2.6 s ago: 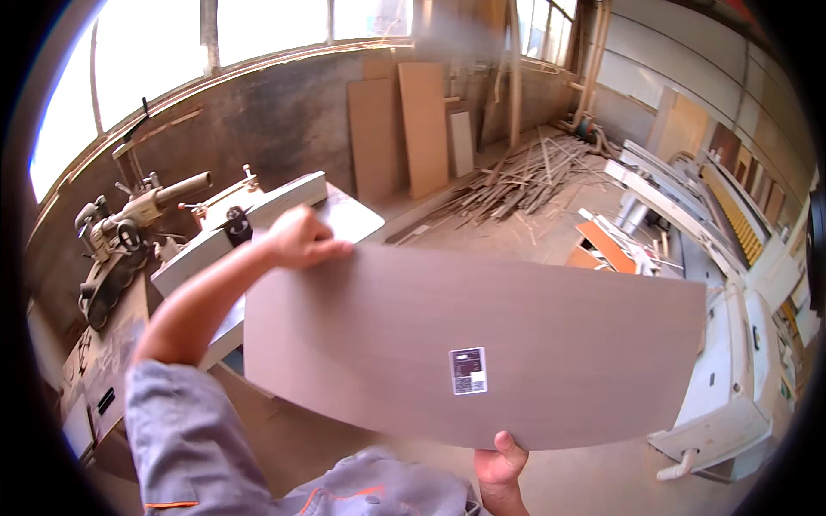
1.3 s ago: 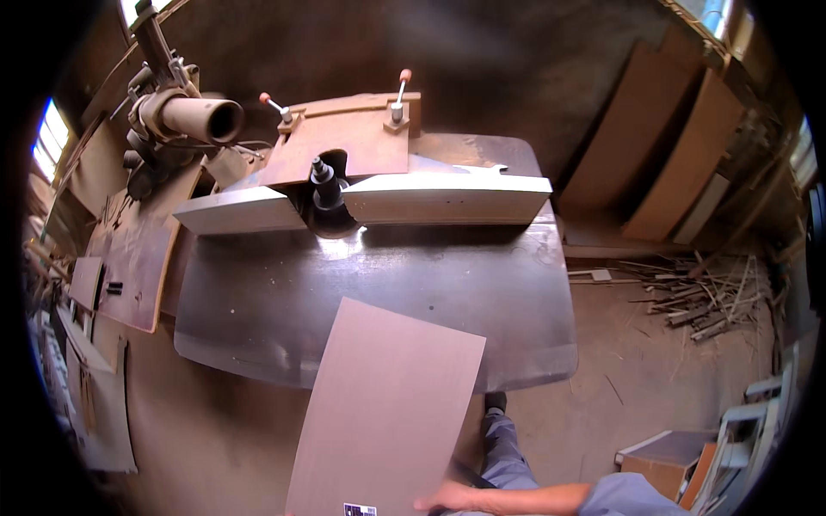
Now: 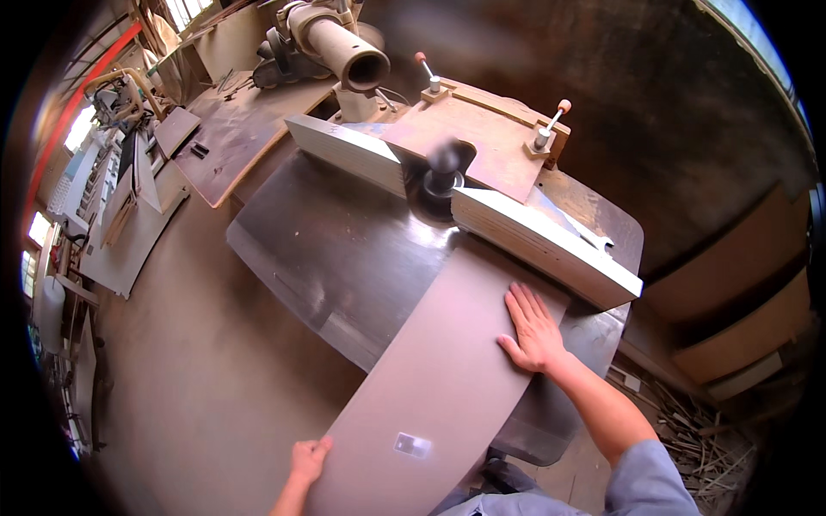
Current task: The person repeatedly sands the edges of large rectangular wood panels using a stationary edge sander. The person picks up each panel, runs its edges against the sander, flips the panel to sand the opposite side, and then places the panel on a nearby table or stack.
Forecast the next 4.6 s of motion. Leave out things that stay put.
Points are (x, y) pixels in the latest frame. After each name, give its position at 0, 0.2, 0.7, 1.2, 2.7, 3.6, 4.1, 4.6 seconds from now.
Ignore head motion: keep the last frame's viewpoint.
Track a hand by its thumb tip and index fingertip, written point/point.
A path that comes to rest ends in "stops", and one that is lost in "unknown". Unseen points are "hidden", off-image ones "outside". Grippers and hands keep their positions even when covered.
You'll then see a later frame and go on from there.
pinkish-brown wood panel with label: (432, 387) (429, 385) (425, 387) (425, 376) (382, 335) (355, 325) (344, 301) (329, 295)
left hand: (329, 441)/(320, 456) (326, 434)/(317, 451) (472, 335)/(448, 305) (482, 282)/(450, 252) (439, 255)/(410, 226) (413, 238)/(385, 210) unknown
right hand: (503, 338)/(513, 295) (502, 330)/(512, 287) (500, 324)/(509, 281) (491, 318)/(500, 274) (448, 294)/(456, 251) (416, 273)/(426, 233) (396, 260)/(406, 222) (374, 247)/(385, 210)

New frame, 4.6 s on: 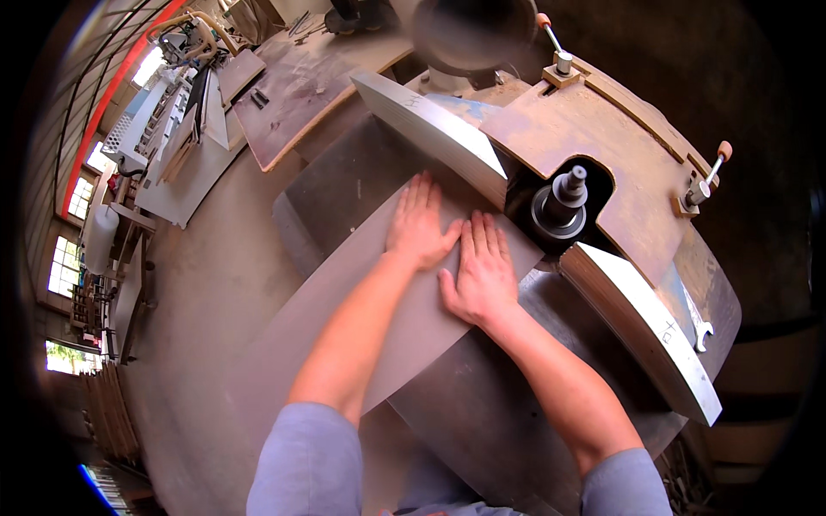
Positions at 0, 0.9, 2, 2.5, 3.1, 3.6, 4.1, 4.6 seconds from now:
pinkish-brown wood panel with label: (381, 316) (356, 310) (155, 142) (185, 110) (250, 86) (278, 96) (249, 86) (247, 86)
small stack of pinkish-brown wood panels: (240, 74) (240, 74) (240, 74) (240, 74) (240, 74) (251, 65) (261, 57) (258, 59)
left hand: (457, 223)/(432, 180) (324, 267)/(314, 261) (139, 220)/(151, 230) (160, 141)/(178, 140) (233, 103)/(240, 108) (218, 94)/(219, 101) (240, 66)/(245, 72) (243, 67)/(247, 73)
right hand: (448, 271)/(471, 223) (466, 239)/(474, 197) (259, 255)/(272, 236) (230, 136)/(242, 135) (277, 105)/(287, 111) (286, 105)/(291, 119) (260, 103)/(270, 111) (248, 95)/(256, 104)

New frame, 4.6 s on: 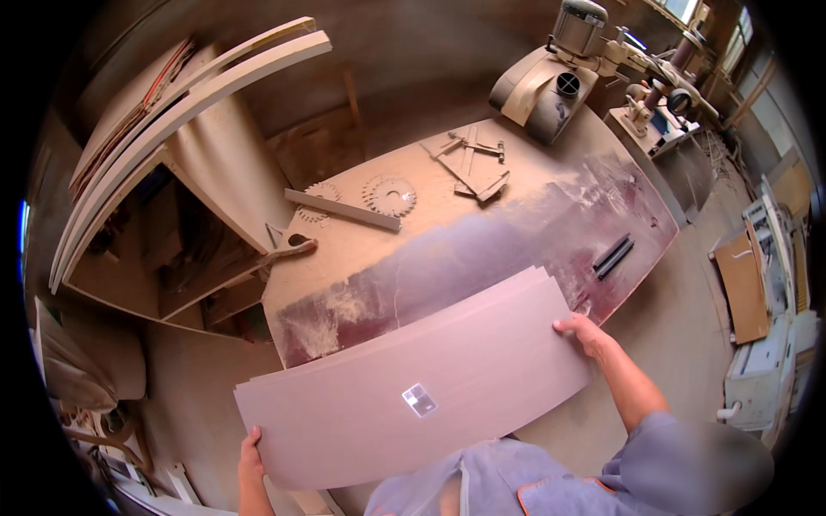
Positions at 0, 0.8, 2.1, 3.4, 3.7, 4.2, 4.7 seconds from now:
pinkish-brown wood panel with label: (419, 391) (408, 411) (413, 427) outside outside hidden hidden
small stack of pinkish-brown wood panels: (407, 329) (416, 350) (360, 389) hidden hidden hidden hidden
left hand: (256, 428)/(268, 425) (237, 404)/(248, 404) (262, 450)/(273, 447) outside unknown
right hand: (555, 324)/(551, 320) (559, 376)/(547, 382) (584, 339)/(569, 338) outside outside unknown

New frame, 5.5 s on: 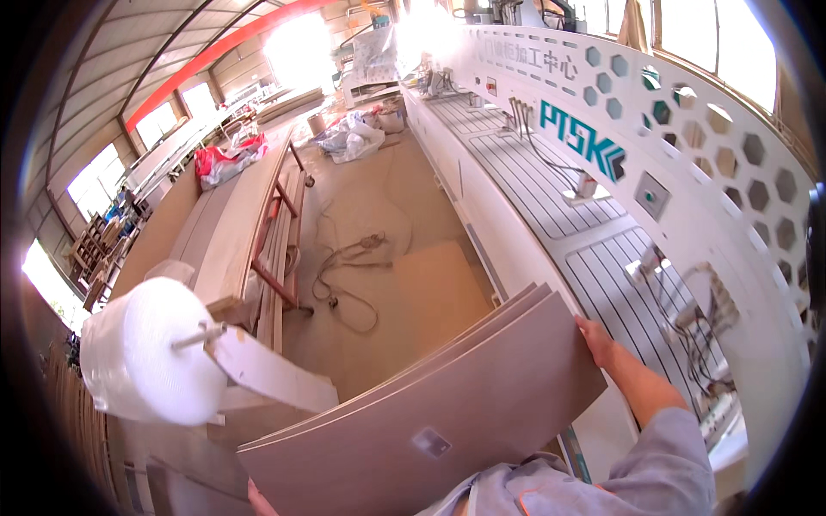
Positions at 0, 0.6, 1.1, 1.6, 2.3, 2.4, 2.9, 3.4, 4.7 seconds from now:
pinkish-brown wood panel with label: (432, 426) (384, 224) (362, 156) (343, 129) (323, 113) (320, 113) (303, 111) (288, 111) (273, 106)
small stack of pinkish-brown wood panels: (413, 374) (373, 200) (355, 143) (338, 121) (319, 109) (316, 109) (299, 108) (283, 110) (270, 105)
left hand: (262, 471)/(264, 464) (280, 275)/(284, 283) (286, 179)/(288, 187) (288, 152)/(290, 159) (281, 128)/(282, 132) (281, 128)/(282, 132) (269, 122)/(271, 126) (261, 121)/(262, 124) (250, 117)/(252, 117)
right hand: (574, 316)/(556, 329) (471, 165)/(463, 177) (435, 127)/(428, 137) (390, 104)/(387, 112) (359, 97)/(357, 103) (353, 96)/(351, 101) (334, 98)/(332, 102) (310, 99)/(309, 104) (293, 94)/(293, 98)

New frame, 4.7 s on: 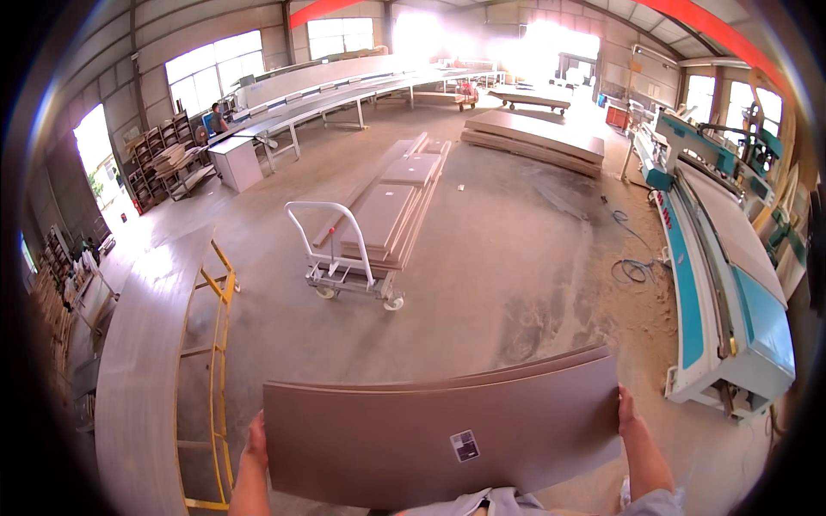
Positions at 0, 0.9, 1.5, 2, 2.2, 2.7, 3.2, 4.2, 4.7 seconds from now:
pinkish-brown wood panel with label: (454, 441) (455, 206) (430, 167) (403, 166) (397, 168) (407, 166) stops
small stack of pinkish-brown wood panels: (454, 382) (441, 214) (417, 187) (396, 189) (391, 192) (400, 188) (406, 177) (402, 179) (399, 181)
left hand: (264, 410)/(284, 408) (346, 232)/(357, 234) (353, 211)/(361, 212) (359, 227)/(364, 226) (359, 232)/(363, 231) (374, 210)/(379, 213) (390, 191)/(394, 199) (407, 184)/(404, 197) (435, 188)/(432, 199)
right hand: (620, 384)/(600, 391) (545, 198)/(537, 206) (478, 153)/(477, 165) (429, 150)/(433, 161) (422, 152)/(425, 163) (428, 160)/(433, 168) (430, 149)/(434, 156) (426, 155)/(430, 159) (416, 162)/(414, 157)

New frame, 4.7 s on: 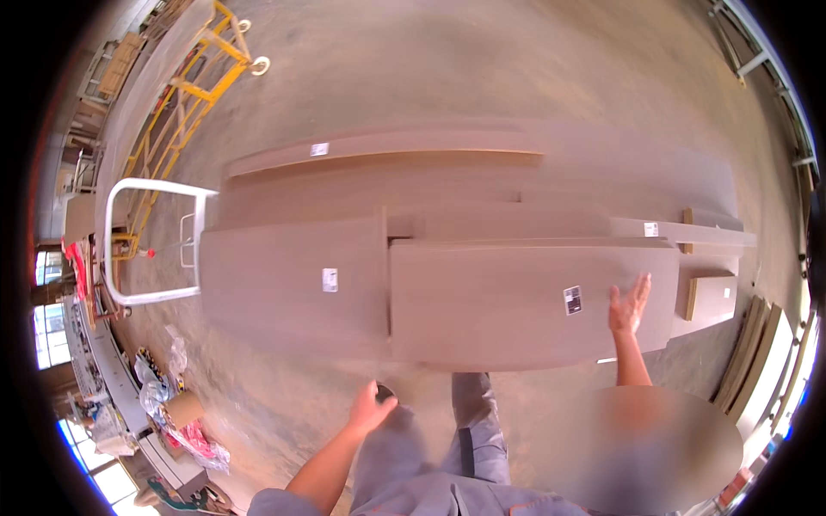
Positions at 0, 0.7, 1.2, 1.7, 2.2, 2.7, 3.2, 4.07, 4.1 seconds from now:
left hand: (396, 401)/(375, 385) (316, 481)/(321, 482) (287, 478)/(296, 482) (127, 417)/(126, 415) (62, 387)/(61, 381) (65, 359)/(66, 354) (123, 362)/(127, 364) (121, 372)/(123, 372) (118, 373)/(121, 373)
right hand: (615, 288)/(642, 274) (387, 432)/(406, 418) (296, 393)/(299, 388) (155, 324)/(157, 320) (174, 293)/(177, 290) (106, 288)/(108, 285) (125, 291)/(128, 290) (106, 332)/(109, 331) (106, 333)/(108, 331)

